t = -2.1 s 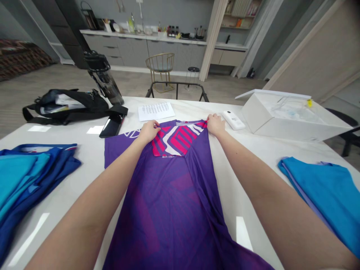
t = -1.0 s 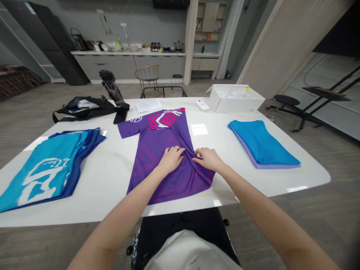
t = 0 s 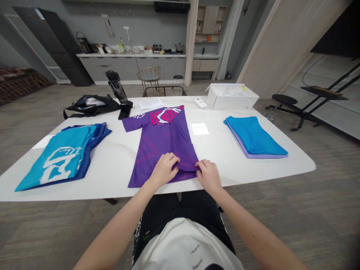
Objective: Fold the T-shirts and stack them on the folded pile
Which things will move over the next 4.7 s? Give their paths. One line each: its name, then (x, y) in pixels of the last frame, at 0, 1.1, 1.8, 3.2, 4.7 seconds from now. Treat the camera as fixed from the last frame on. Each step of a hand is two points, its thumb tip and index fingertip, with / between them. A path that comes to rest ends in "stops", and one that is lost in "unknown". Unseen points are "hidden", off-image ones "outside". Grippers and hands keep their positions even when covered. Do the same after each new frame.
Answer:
purple T-shirt: (165, 144) (164, 144) (164, 147) (163, 137) (168, 141)
left hand: (176, 166)/(179, 164) (175, 179)/(176, 184) (134, 117)/(133, 116) (153, 96)/(152, 102) (154, 111)/(154, 112)
right hand: (199, 169)/(195, 167) (196, 166)/(196, 171) (160, 114)/(160, 115) (162, 104)/(162, 105) (174, 121)/(176, 122)

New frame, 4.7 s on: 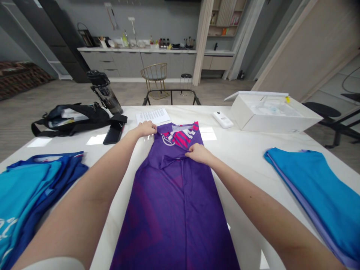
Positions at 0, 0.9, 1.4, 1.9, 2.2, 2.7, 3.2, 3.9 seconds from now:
purple T-shirt: (175, 187) (182, 185) (183, 185) (183, 209) (183, 218) (184, 218) (186, 219) (191, 234)
left hand: (156, 132)/(157, 133) (164, 125)/(161, 129) (167, 127)/(164, 124) (171, 170)/(167, 168) (159, 217)/(154, 214) (142, 252)/(144, 247) outside outside
right hand: (186, 154)/(190, 156) (195, 134)/(198, 138) (199, 133)/(200, 130) (181, 167)/(181, 165) (175, 199)/(174, 194) (166, 230)/(164, 221) (175, 233)/(166, 226) outside

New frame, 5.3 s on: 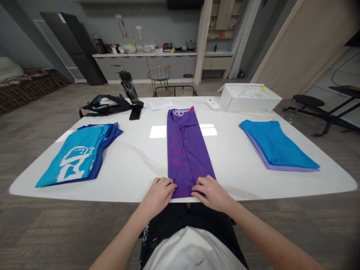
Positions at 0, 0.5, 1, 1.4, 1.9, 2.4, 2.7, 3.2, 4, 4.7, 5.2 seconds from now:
purple T-shirt: (187, 150) (188, 149) (188, 149) (188, 142) (186, 126) (184, 128) (183, 125) (183, 124) (183, 125) (183, 121) (183, 121)
left hand: (173, 189)/(178, 187) (163, 183)/(168, 183) (166, 193)/(172, 193) (169, 170)/(172, 170) (173, 110)/(174, 109) unknown
right hand: (193, 193)/(193, 191) (214, 181)/(208, 182) (222, 191)/(217, 191) (218, 168)/(214, 169) (202, 109)/(201, 111) (191, 110)/(194, 112) (193, 107)/(194, 109) (192, 105)/(192, 107) (185, 111)/(186, 107) (186, 126)/(186, 122) (190, 136)/(189, 131)

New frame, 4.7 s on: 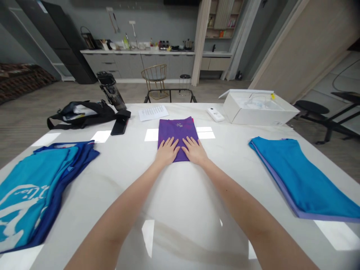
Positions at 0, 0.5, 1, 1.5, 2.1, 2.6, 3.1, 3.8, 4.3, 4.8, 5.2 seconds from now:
purple T-shirt: (179, 139) (179, 139) (179, 142) (186, 198) (187, 191) (186, 190) (208, 192) (357, 195) (289, 177) (290, 173) (291, 168)
left hand: (178, 147)/(178, 140) (176, 165)/(176, 154) (158, 165)/(160, 164) (154, 257)/(158, 252) (162, 165)/(156, 165) (165, 163)/(163, 165) (207, 159)/(203, 158) outside unknown
right hand: (183, 147)/(183, 139) (189, 163)/(187, 153) (206, 162)/(204, 162) (232, 245)/(228, 246) (200, 158)/(206, 158) (203, 160)/(205, 162) (263, 184)/(261, 183) outside (322, 146)/(323, 147) (300, 146)/(302, 142) (334, 199)/(327, 190)

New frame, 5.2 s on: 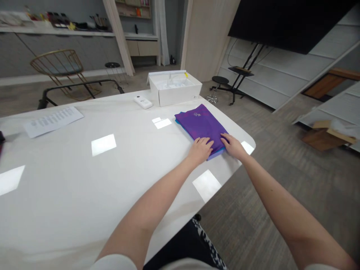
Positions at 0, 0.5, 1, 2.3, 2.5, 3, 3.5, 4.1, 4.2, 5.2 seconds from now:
turquoise T-shirt with white print: hidden hidden hidden hidden hidden (0, 240) (76, 222) (75, 238) (74, 252) (64, 239)
left hand: (212, 147)/(213, 141) (211, 170)/(210, 161) (114, 193)/(120, 186) outside (4, 220)/(10, 215) (119, 189)/(122, 187) (101, 193)/(98, 184) (83, 221)/(92, 218) (75, 254)/(82, 247) (59, 194)/(67, 184)
right hand: (221, 138)/(220, 134) (227, 151)/(226, 146) (143, 172)/(143, 169) outside (30, 193)/(24, 194) (150, 165)/(148, 163) (130, 172)/(130, 167) (104, 239)/(113, 235) (104, 250)/(113, 250) (114, 178)/(114, 167)

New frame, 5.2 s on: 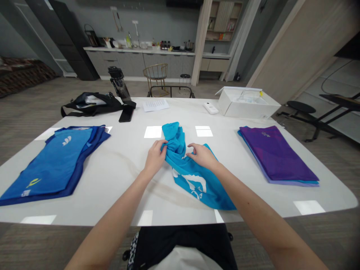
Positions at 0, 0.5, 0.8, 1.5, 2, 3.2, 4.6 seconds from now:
turquoise T-shirt with white print: (187, 167) (176, 167) (174, 166) (168, 163) (165, 164) (186, 155) (187, 141)
left hand: (165, 146)/(168, 143) (158, 157)/(160, 149) (148, 140)/(149, 141) (136, 148)/(135, 147) (136, 149)/(136, 148) (159, 134)/(156, 132) (187, 142)/(190, 141)
right hand: (187, 154)/(188, 147) (172, 153)/(171, 153) (178, 147)/(179, 145) (168, 150)/(171, 151) (158, 143)/(160, 143) (199, 135)/(201, 132) (200, 146)/(200, 142)

